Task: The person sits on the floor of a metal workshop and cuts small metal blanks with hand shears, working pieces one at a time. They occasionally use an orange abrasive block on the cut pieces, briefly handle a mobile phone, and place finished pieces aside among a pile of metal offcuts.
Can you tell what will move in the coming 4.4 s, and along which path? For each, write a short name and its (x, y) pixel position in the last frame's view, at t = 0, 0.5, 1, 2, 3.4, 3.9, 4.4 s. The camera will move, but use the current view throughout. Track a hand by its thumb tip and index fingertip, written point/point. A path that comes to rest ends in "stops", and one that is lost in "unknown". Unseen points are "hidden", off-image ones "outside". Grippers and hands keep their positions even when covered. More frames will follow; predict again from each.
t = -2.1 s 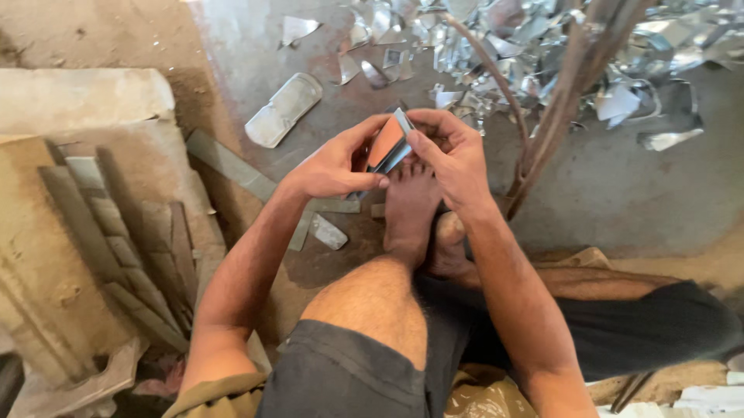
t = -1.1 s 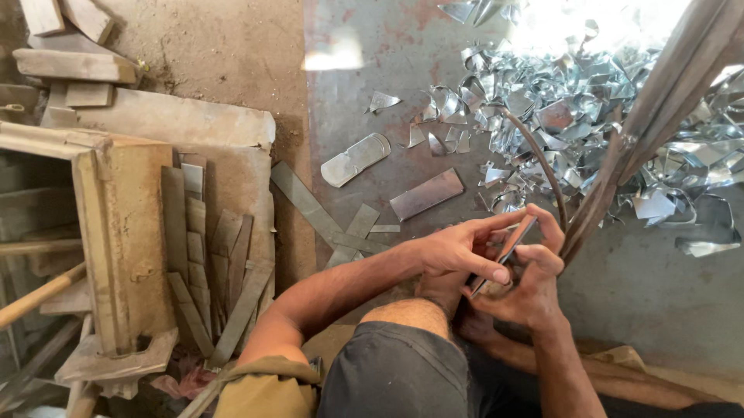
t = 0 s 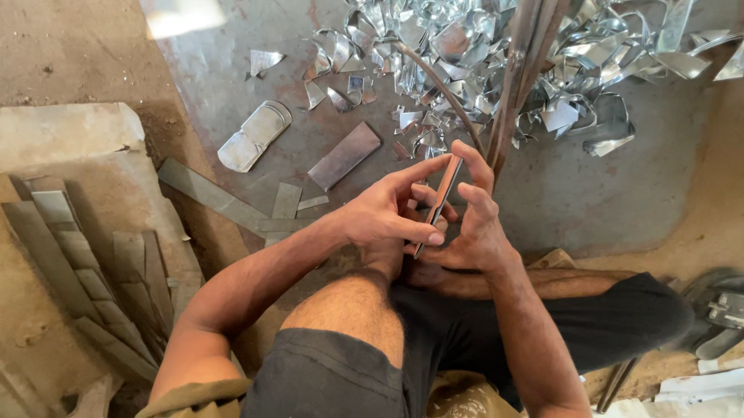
orange notched metal template: (438, 200) (471, 165) (463, 182) (472, 189) outside outside outside
left hand: (435, 239)/(456, 155) (439, 204)/(468, 126) (444, 186)/(469, 141) (455, 213)/(486, 147) (519, 2)/(517, 24) (517, 16)/outside (511, 15)/outside
right hand: (403, 247)/(464, 180) (449, 170)/(451, 161) (465, 175)/(464, 167) (497, 208)/(500, 133) (449, 253)/(453, 225) (455, 238)/(473, 205) (456, 243)/(457, 219)

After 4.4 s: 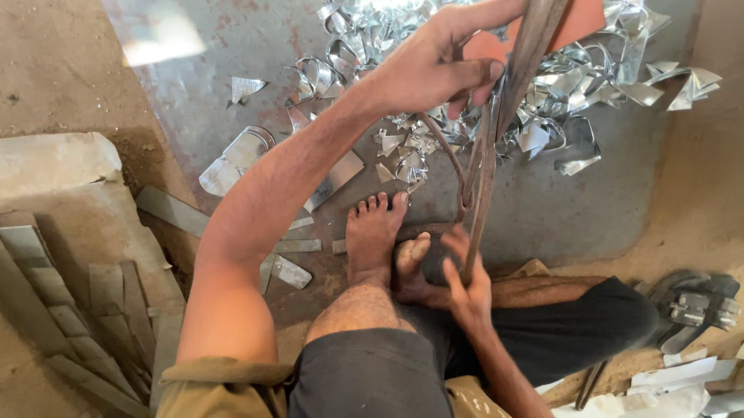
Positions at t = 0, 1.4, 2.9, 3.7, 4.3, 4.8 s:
orange notched metal template: (523, 37) (431, 210) (473, 212) (513, 4) (518, 37) (517, 33)
large long-handled metal shears: (501, 104) (497, 90) (497, 90) (503, 89) (505, 105) (502, 106)
left hand: (493, 63)/outside (427, 203)/(428, 172) (451, 241)/(474, 167) (481, 30)/outside (501, 54)/(514, 51) (504, 60)/(529, 9)
right hand: (446, 266)/(447, 243) (421, 210)/(430, 196) (476, 202)/(479, 192) (435, 287)/(438, 263) (438, 285)/(440, 259) (443, 267)/(454, 234)

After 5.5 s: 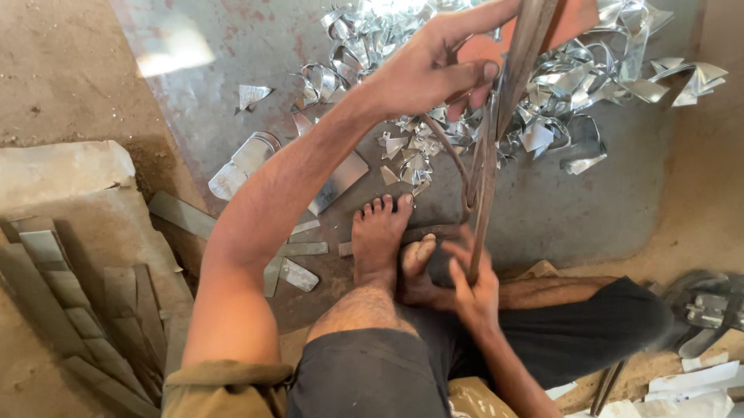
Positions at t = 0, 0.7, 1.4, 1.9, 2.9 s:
orange notched metal template: (517, 35) (403, 165) (337, 188) stops
grey rectangular metal blank: hidden hidden (280, 157) (409, 211) (489, 92)
left hand: (490, 68)/(524, 0) (379, 194)/(394, 141) (284, 173)/(275, 139) (383, 170)/(413, 163) (412, 94)/(458, 58)
right hand: (453, 269)/(454, 248) (403, 219)/(411, 182) (375, 197)/(380, 180) (415, 212)/(407, 196) (458, 216)/(546, 174)

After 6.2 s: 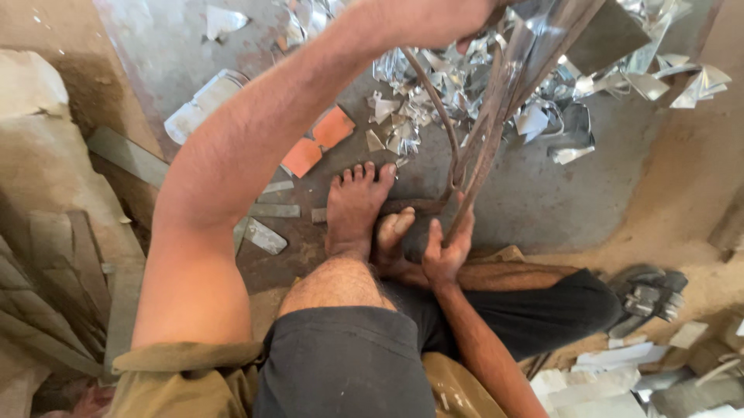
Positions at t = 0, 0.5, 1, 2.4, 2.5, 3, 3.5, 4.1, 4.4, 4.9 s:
grey rectangular metal blank: (570, 23) (554, 33) hidden (359, 153) (361, 154) (357, 172) (383, 158) (395, 171) (414, 201) (440, 189)
large long-handled metal shears: (509, 81) (511, 84) (523, 72) stops
left hand: (505, 1)/(482, 33) (511, 13)/(506, 24) outside (345, 173)/(360, 145) (345, 174)/(359, 144) (339, 167)/(355, 154) (357, 155)/(361, 102) (405, 168)/(414, 149) (421, 225)/(435, 199) (414, 199)/(443, 151)
right hand: (438, 223)/(462, 198) (415, 259)/(418, 250) (423, 265)/(469, 241) (359, 163)/(362, 163) (357, 164)/(360, 161) (367, 192)/(380, 139) (396, 181)/(403, 174) (375, 213)/(412, 176) (375, 236)/(439, 189) (435, 190)/(433, 178)

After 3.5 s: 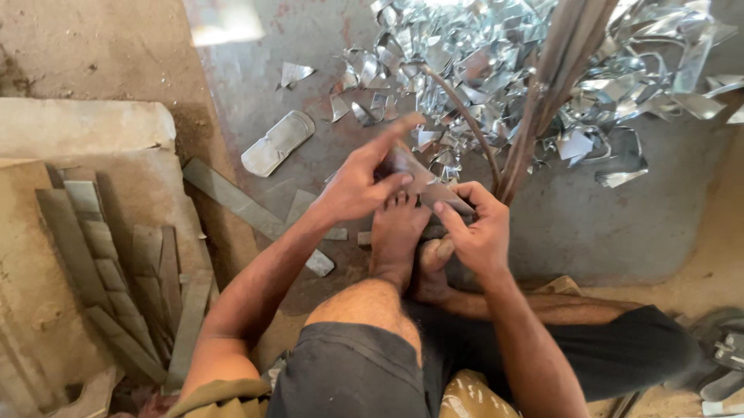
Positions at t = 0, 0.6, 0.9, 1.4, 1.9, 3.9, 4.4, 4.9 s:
grey rectangular metal blank: (425, 181) (437, 192) (456, 219) (482, 209) (473, 207) hidden hidden (613, 56)
large long-handled metal shears: (541, 99) (541, 99) (541, 99) (541, 99) (541, 99) (532, 132) (538, 126) (549, 111)
left hand: (402, 178)/(406, 132) (447, 189)/(455, 173) (463, 243)/(477, 219) (456, 218)/(482, 170) (453, 208)/(475, 188) unknown
right hand: (438, 202)/(445, 195) (419, 230)/(452, 193) (418, 252)/(478, 203) (477, 212)/(475, 200) (483, 215)/(490, 201) (464, 279)/(473, 251) (471, 267)/(486, 235) (479, 257)/(505, 225)

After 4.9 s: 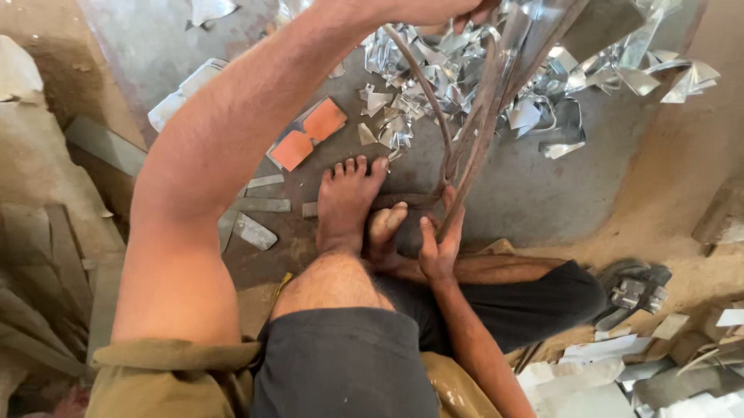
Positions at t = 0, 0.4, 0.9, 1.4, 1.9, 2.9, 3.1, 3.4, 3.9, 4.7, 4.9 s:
grey rectangular metal blank: (570, 21) (559, 31) outside (354, 146) (357, 140) (359, 142) (360, 143) (357, 143) (340, 142) (374, 135) (386, 133)
left hand: (496, 15)/(481, 34) (505, 5)/(483, 34) (360, 20)/outside (329, 175)/(343, 147) (332, 164)/(346, 136) (333, 168)/(351, 140) (334, 169)/(350, 142) (333, 169)/(351, 141) (320, 147)/(332, 127) (354, 152)/(356, 125) (356, 158)/(361, 116)
right hand: (424, 224)/(450, 192) (416, 252)/(412, 240) (404, 215)/(430, 183) (340, 174)/(348, 169) (349, 155)/(351, 157) (349, 159)/(350, 165) (349, 160)/(357, 163) (351, 157)/(350, 163) (367, 164)/(372, 130) (367, 139)/(373, 132) (378, 137)/(386, 122)

